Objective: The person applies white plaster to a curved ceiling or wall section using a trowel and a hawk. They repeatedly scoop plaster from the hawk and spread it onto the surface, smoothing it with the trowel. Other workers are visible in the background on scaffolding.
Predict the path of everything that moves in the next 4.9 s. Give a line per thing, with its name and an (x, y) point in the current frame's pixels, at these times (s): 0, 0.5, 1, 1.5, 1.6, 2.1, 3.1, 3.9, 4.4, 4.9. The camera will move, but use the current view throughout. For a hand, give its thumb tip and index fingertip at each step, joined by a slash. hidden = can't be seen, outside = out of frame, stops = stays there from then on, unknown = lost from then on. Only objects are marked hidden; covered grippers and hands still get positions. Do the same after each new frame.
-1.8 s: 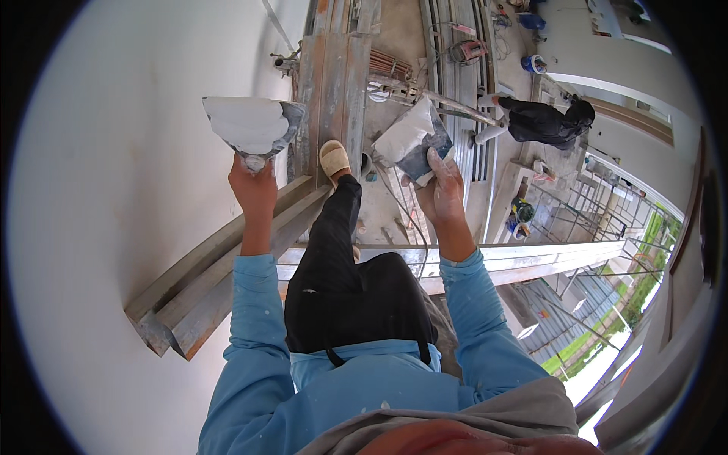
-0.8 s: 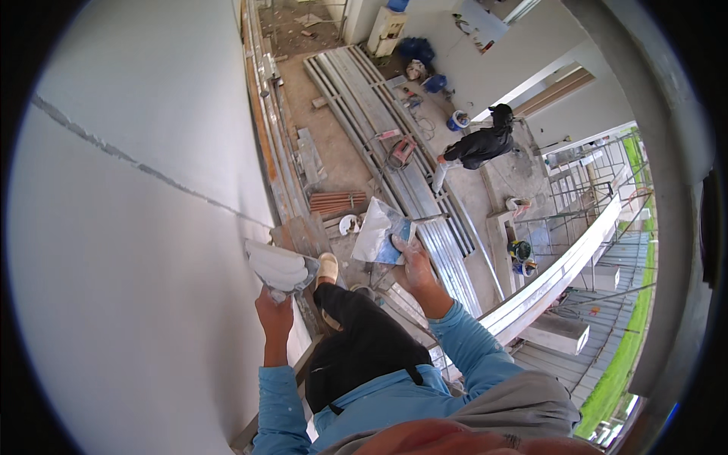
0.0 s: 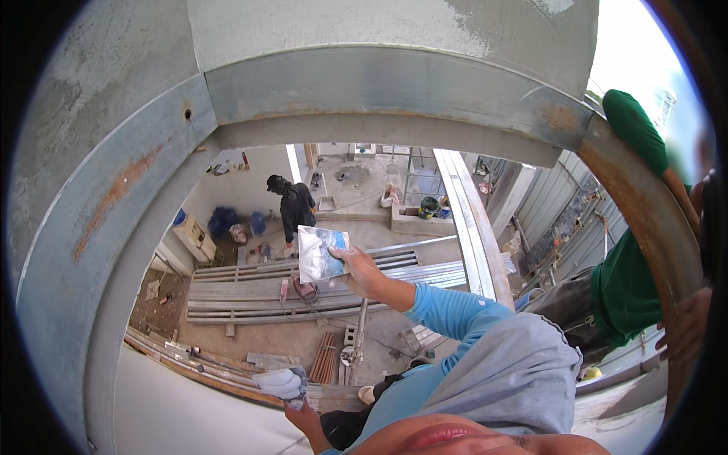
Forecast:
wide trowel loaded with white plaster: (282, 382) (291, 352) (334, 324) (360, 322) (359, 320) (347, 308) (307, 316) (333, 317) (299, 328) (344, 307)
blue rectangular steel scraper: (323, 254) (496, 142) (608, 21) outside outside outside hidden hidden hidden (575, 15)
left hand: (306, 398)/(288, 395) (302, 374)/(292, 362) (343, 352)/(336, 338) (373, 348)/(363, 336) (373, 345)/(362, 333) (356, 336)/(346, 325) (321, 339)/(309, 331) (342, 346)/(328, 338) (313, 354)/(302, 344) (346, 334)/(342, 320)
right hand: (332, 249)/(324, 249) (511, 148)/(502, 141) (610, 19)/(607, 21) outside outside outside unknown

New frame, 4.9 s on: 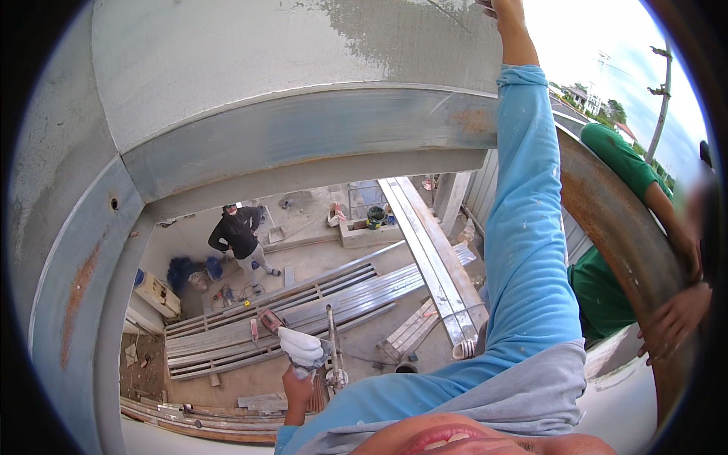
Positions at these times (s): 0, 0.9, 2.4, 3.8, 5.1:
wide trowel loaded with white plaster: (304, 348) (309, 359) (312, 345) (297, 365) (269, 372)
blue rectangular steel scraper: (487, 6) (515, 18) outside hidden (203, 4)
left hand: (312, 373)/(305, 361) (322, 379)/(313, 368) (320, 365)/(313, 355) (309, 386)/(297, 379) (283, 395)/(271, 385)
right hand: outside (507, 16)/(513, 21) outside outside outside/(196, 6)

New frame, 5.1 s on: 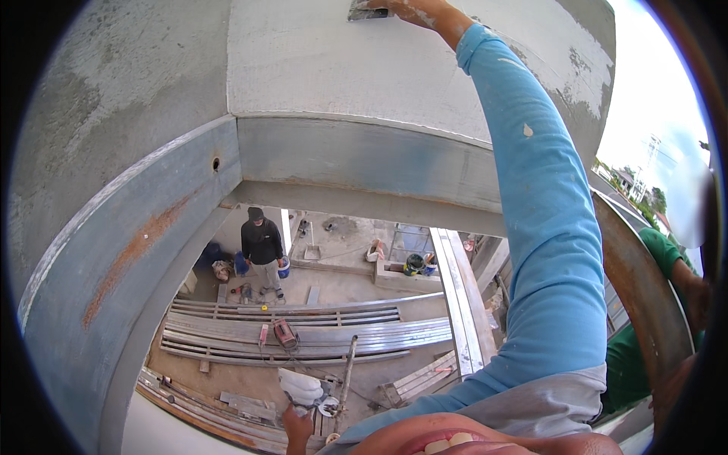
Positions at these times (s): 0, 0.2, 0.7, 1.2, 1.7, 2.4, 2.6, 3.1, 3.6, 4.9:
wide trowel loaded with white plaster: (303, 388) (313, 381) (355, 374) (366, 365) (450, 291) (475, 307) (451, 302) (427, 311) (371, 327) (345, 352)
blue rectangular steel scraper: (369, 10) (470, 30) (583, 124) (569, 139) (514, 264) (520, 302) (509, 291) (580, 151) (579, 143) hidden
left hand: (311, 413)/(300, 401) (320, 405)/(312, 394) (357, 398)/(351, 387) (375, 392)/(369, 377) (448, 337)/(443, 312) (463, 335)/(469, 327) (448, 332)/(455, 325) (427, 341)/(433, 326) (372, 357)/(385, 362) (349, 381)/(362, 393)
right hand: (376, 8)/(360, 9) (488, 40)/(471, 31) (591, 141)/(589, 126) (572, 142)/(569, 140) (534, 272)/(522, 265) (526, 318)/(527, 297) (520, 291)/(521, 274) (570, 156)/(583, 147) (572, 146)/(586, 139) (606, 97)/(611, 88)

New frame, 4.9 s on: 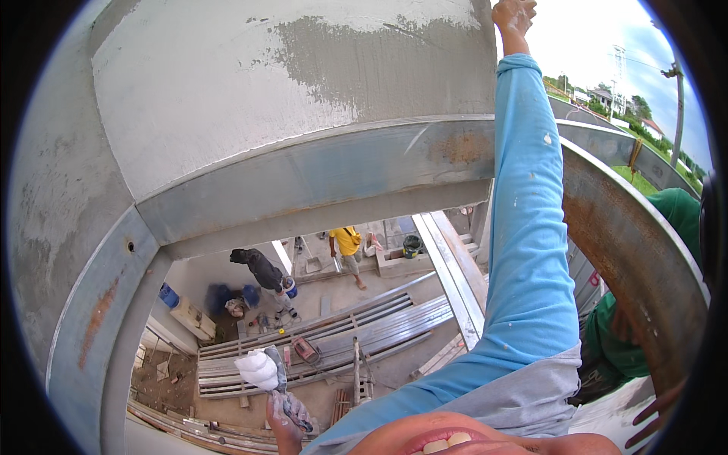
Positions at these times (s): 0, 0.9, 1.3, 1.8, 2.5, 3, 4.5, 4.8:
wide trowel loaded with white plaster: (262, 369) (269, 375) (282, 375) (292, 359) (290, 366) (301, 358) (271, 374) (268, 375)
blue rectangular steel scraper: hidden outside (483, 28) (485, 143) (443, 244) (349, 359) (498, 33) (434, 9)
left hand: (271, 393)/(285, 403) (281, 398)/(297, 408) (298, 398)/(302, 397) (313, 388)/(310, 377) (314, 395)/(313, 388) (321, 372)/(305, 359) (293, 391)/(293, 396) (290, 392)/(290, 399)
right hand: (494, 1)/outside outside (508, 32)/(511, 31) (491, 130)/(506, 130) (452, 237)/(455, 236) (358, 349)/(356, 344) (497, 28)/(508, 32) (426, 17)/(445, 12)

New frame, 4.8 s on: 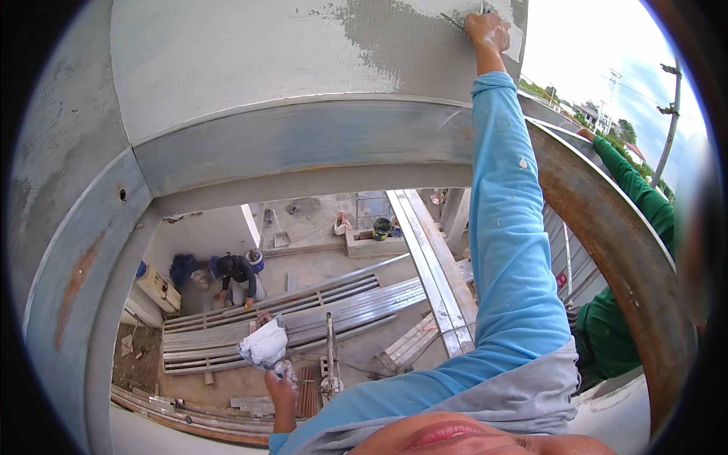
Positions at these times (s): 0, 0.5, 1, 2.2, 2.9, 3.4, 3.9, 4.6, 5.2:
wide trowel loaded with white plaster: (264, 344) (241, 357) (259, 349) (247, 366) (276, 352) (264, 354) (279, 356) (287, 331) (271, 347)
blue rectangular steel scraper: (485, 10) (251, 22) (534, 53) (221, 37) (492, 37) (231, 59) (520, 56) (369, 45) (355, 39)
left hand: (288, 362)/(288, 369) (267, 374)/(269, 381) (286, 372)/(281, 375) (277, 385)/(269, 386) (304, 374)/(294, 376) (294, 376)/(284, 380) (305, 380)/(294, 382) (312, 361)/(301, 361) (299, 371)/(286, 369)
right hand: (477, 15)/(493, 15) (251, 24)/outside (528, 53)/(531, 57) (236, 44)/(241, 36) (492, 39)/(502, 41) (241, 64)/(248, 49) (515, 58)/(523, 60) (396, 48)/(400, 31) (350, 38)/(365, 13)

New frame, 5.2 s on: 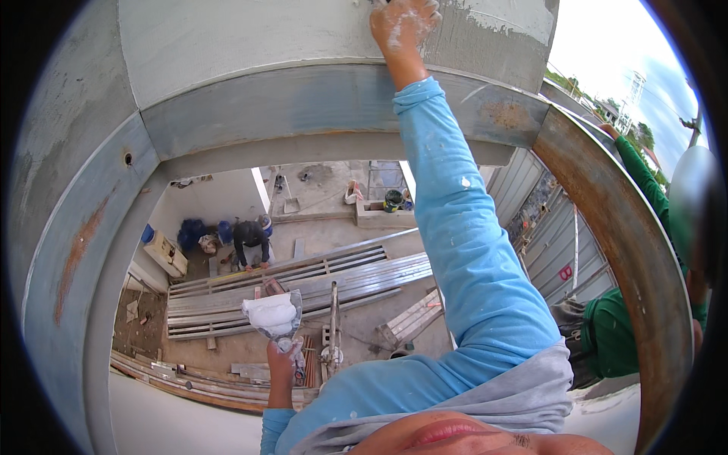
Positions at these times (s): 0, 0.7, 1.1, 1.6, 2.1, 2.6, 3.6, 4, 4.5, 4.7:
wide trowel loaded with white plaster: (274, 314) (259, 322) (281, 293) (257, 329) (257, 342) (241, 344) (285, 247) (273, 253) (278, 236) (286, 242)
blue rectangular steel scraper: (381, 3) (556, 22) outside (467, 8) (163, 44) (149, 53) (370, 276) (350, 282) (361, 275) (353, 273)
left hand: (301, 341)/(288, 338) (286, 347)/(274, 347) (306, 325)/(293, 326) (287, 352)/(275, 352) (279, 364)/(269, 367) (267, 364)/(257, 364) (314, 277)/(318, 286) (304, 279)/(305, 278) (309, 266)/(314, 269) (308, 270)/(300, 255)
right hand: (375, 2)/outside (538, 21)/(550, 23) (403, 2)/outside (454, 15)/(480, 13) (179, 32)/(166, 30) (159, 49)/(155, 53) (388, 277)/(382, 268) (365, 282)/(358, 277) (376, 279)/(370, 272) (371, 275)/(365, 268)

